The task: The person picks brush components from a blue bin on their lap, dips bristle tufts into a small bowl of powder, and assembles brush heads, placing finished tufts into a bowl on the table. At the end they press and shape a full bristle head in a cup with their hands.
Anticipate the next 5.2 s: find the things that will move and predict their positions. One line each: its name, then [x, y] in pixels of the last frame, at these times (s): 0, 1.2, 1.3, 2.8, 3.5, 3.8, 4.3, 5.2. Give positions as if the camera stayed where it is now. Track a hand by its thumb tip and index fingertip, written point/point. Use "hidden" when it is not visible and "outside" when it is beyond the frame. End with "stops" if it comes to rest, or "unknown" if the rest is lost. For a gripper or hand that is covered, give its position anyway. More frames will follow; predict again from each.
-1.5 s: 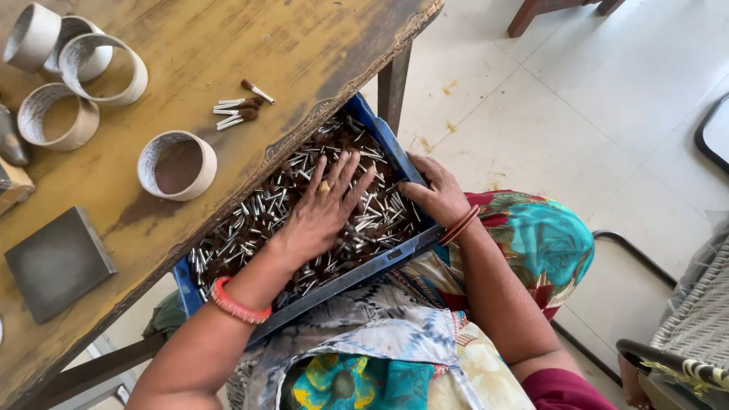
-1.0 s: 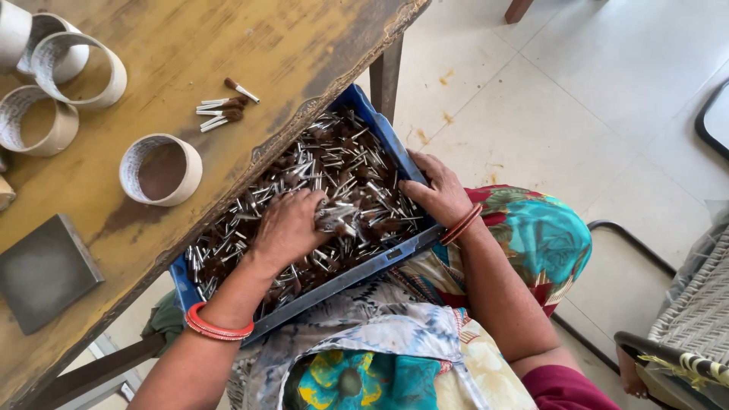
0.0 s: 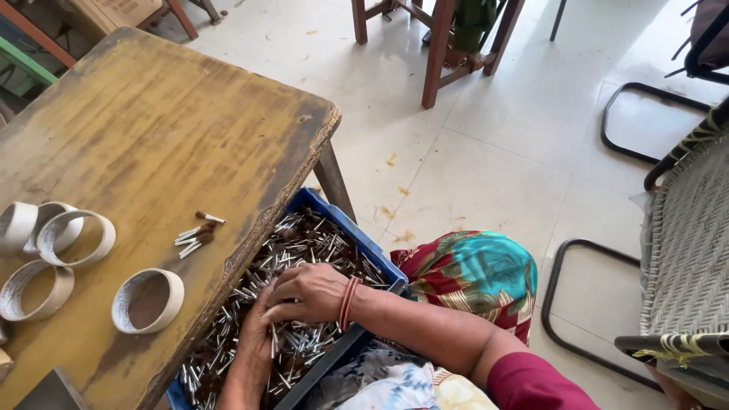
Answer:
bundle of small brown-bristled brushes: [277, 313] [280, 306] [278, 311] [277, 308] [275, 308] [273, 310] [270, 300] [260, 306]
left hand: [266, 285]/[282, 289] [300, 302]/[295, 288] [282, 289]/[290, 286] [282, 285]/[289, 281] [281, 291]/[287, 289] [271, 292]/[278, 280] [300, 301]/[293, 287] [254, 283]/[265, 284]
right hand: [274, 322]/[269, 300] [284, 295]/[270, 297] [278, 290]/[264, 287] [284, 282]/[268, 279] [281, 297]/[265, 293] [264, 348]/[232, 299] [279, 302]/[264, 294] [280, 327]/[258, 324]

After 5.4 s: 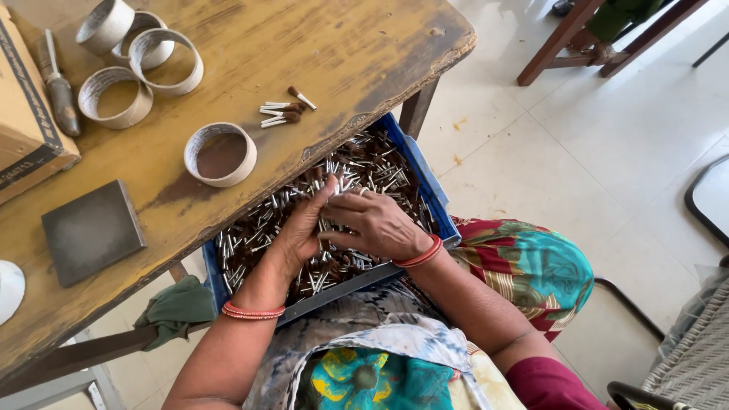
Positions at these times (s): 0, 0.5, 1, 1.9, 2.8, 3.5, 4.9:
bundle of small brown-bristled brushes: [333, 205] [332, 201] [331, 193] [334, 222] [335, 213] [329, 205] [332, 207]
left hand: [318, 176]/[349, 187] [347, 206]/[347, 190] [348, 199]/[340, 189] [340, 202]/[340, 199] [344, 198]/[345, 195] [325, 181]/[329, 180] [344, 195]/[346, 189]
right hand: [330, 231]/[324, 211] [343, 218]/[329, 203] [344, 199]/[340, 180] [353, 209]/[346, 194] [353, 199]/[345, 188] [352, 204]/[333, 194] [354, 202]/[344, 186]

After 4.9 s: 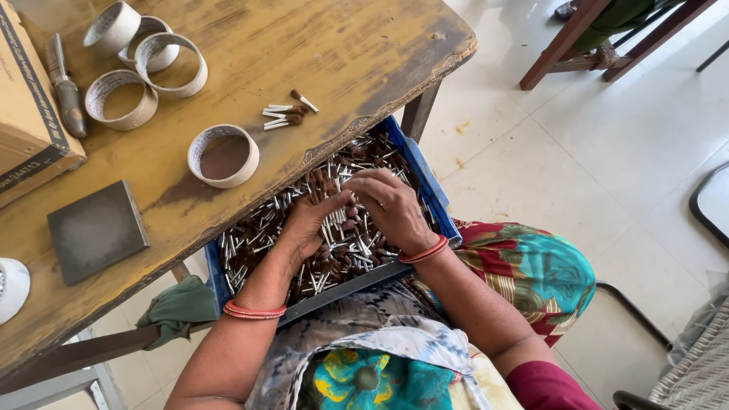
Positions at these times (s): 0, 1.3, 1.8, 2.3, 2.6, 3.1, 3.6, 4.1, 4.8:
left hand: [344, 195]/[346, 189] [352, 201]/[357, 193] [354, 216]/[347, 197] [326, 185]/[330, 184] [321, 181]/[326, 183] [344, 202]/[346, 189] [349, 209]/[352, 192] [338, 190]/[341, 188] [341, 195]/[341, 188]
right hand: [354, 202]/[343, 186] [370, 182]/[360, 166] [346, 207]/[340, 194] [349, 209]/[336, 198] [339, 232]/[325, 225] [326, 249]/[316, 200] [336, 241]/[316, 190] [353, 205]/[348, 194] [357, 204]/[349, 192]

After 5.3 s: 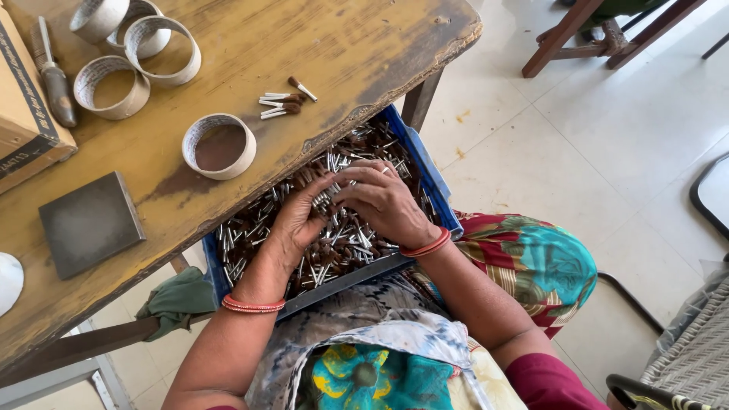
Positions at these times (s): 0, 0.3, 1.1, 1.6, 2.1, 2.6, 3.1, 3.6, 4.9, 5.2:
bundle of small brown-bristled brushes: [322, 191] [337, 198] [344, 194] [341, 197] [334, 195] [340, 196] [340, 204] [332, 202] [343, 194] [340, 208]
left hand: [327, 178]/[329, 173] [353, 196]/[357, 180] [355, 201]/[341, 170] [358, 204]/[352, 170] [354, 210]/[354, 194] [348, 189]/[350, 182] [356, 209]/[359, 191] [330, 181]/[341, 180] [362, 205]/[364, 179] [361, 215]/[363, 191]
right hand: [346, 205]/[339, 199] [353, 189]/[352, 172] [339, 215]/[332, 177] [345, 211]/[340, 197] [348, 224]/[332, 204] [357, 203]/[347, 189] [339, 230]/[324, 179] [338, 228]/[324, 219] [344, 210]/[343, 169] [341, 240]/[317, 186]

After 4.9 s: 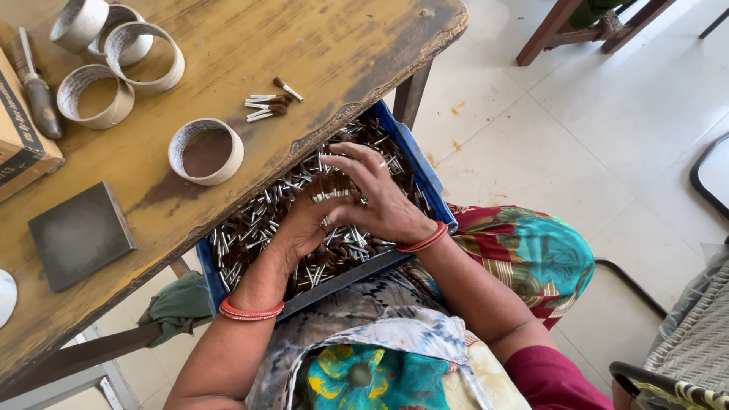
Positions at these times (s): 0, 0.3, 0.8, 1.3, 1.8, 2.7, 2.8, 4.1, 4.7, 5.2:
bundle of small brown-bristled brushes: [331, 191] [329, 206] [338, 192] [342, 200] [323, 187] [327, 186] [335, 193] [329, 203] [345, 205] [353, 193]
left hand: [351, 201]/[353, 175] [352, 212]/[353, 187] [349, 205]/[337, 168] [357, 218]/[339, 154] [339, 185]/[342, 175] [350, 195]/[349, 175] [358, 204]/[358, 184] [350, 212]/[354, 193] [363, 219]/[328, 148] [235, 157]/[112, 92]
right hand: [332, 207]/[329, 165] [332, 238]/[304, 184] [337, 201]/[332, 174] [341, 192]/[338, 186] [352, 184]/[349, 173] [344, 189]/[335, 158] [343, 191]/[336, 167] [335, 232]/[313, 178] [328, 223]/[333, 187] [332, 172]/[339, 177]

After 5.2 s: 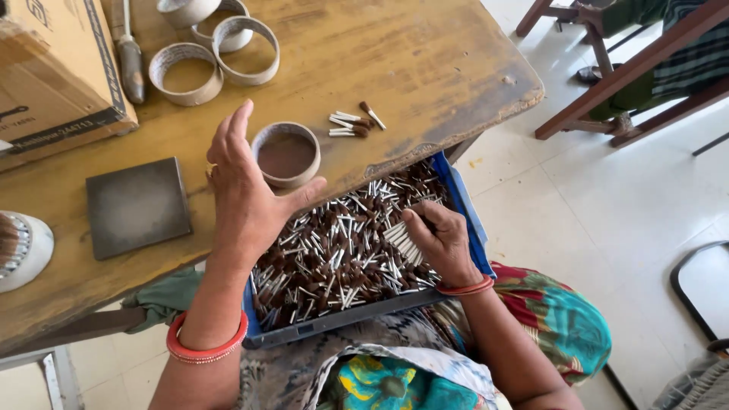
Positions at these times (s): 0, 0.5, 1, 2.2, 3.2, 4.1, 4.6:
bundle of small brown-bristled brushes: [410, 235] [297, 156] [291, 151] stops
handful of small brown-bristled brushes: hidden hidden hidden [403, 235] [398, 233] [396, 232] [389, 225]
left hand: [322, 183]/[242, 104] [314, 190]/[222, 99] [309, 185]/[252, 115] [405, 258]/[407, 223] [400, 252]/[396, 224] [407, 243]/[402, 223] [405, 241]/[390, 208]
right hand: [405, 214]/[408, 220] [277, 156]/[264, 142] [309, 170]/[291, 52] [461, 243]/[459, 196] [416, 245]/[410, 233] [420, 231]/[417, 219] [416, 237]/[416, 210]

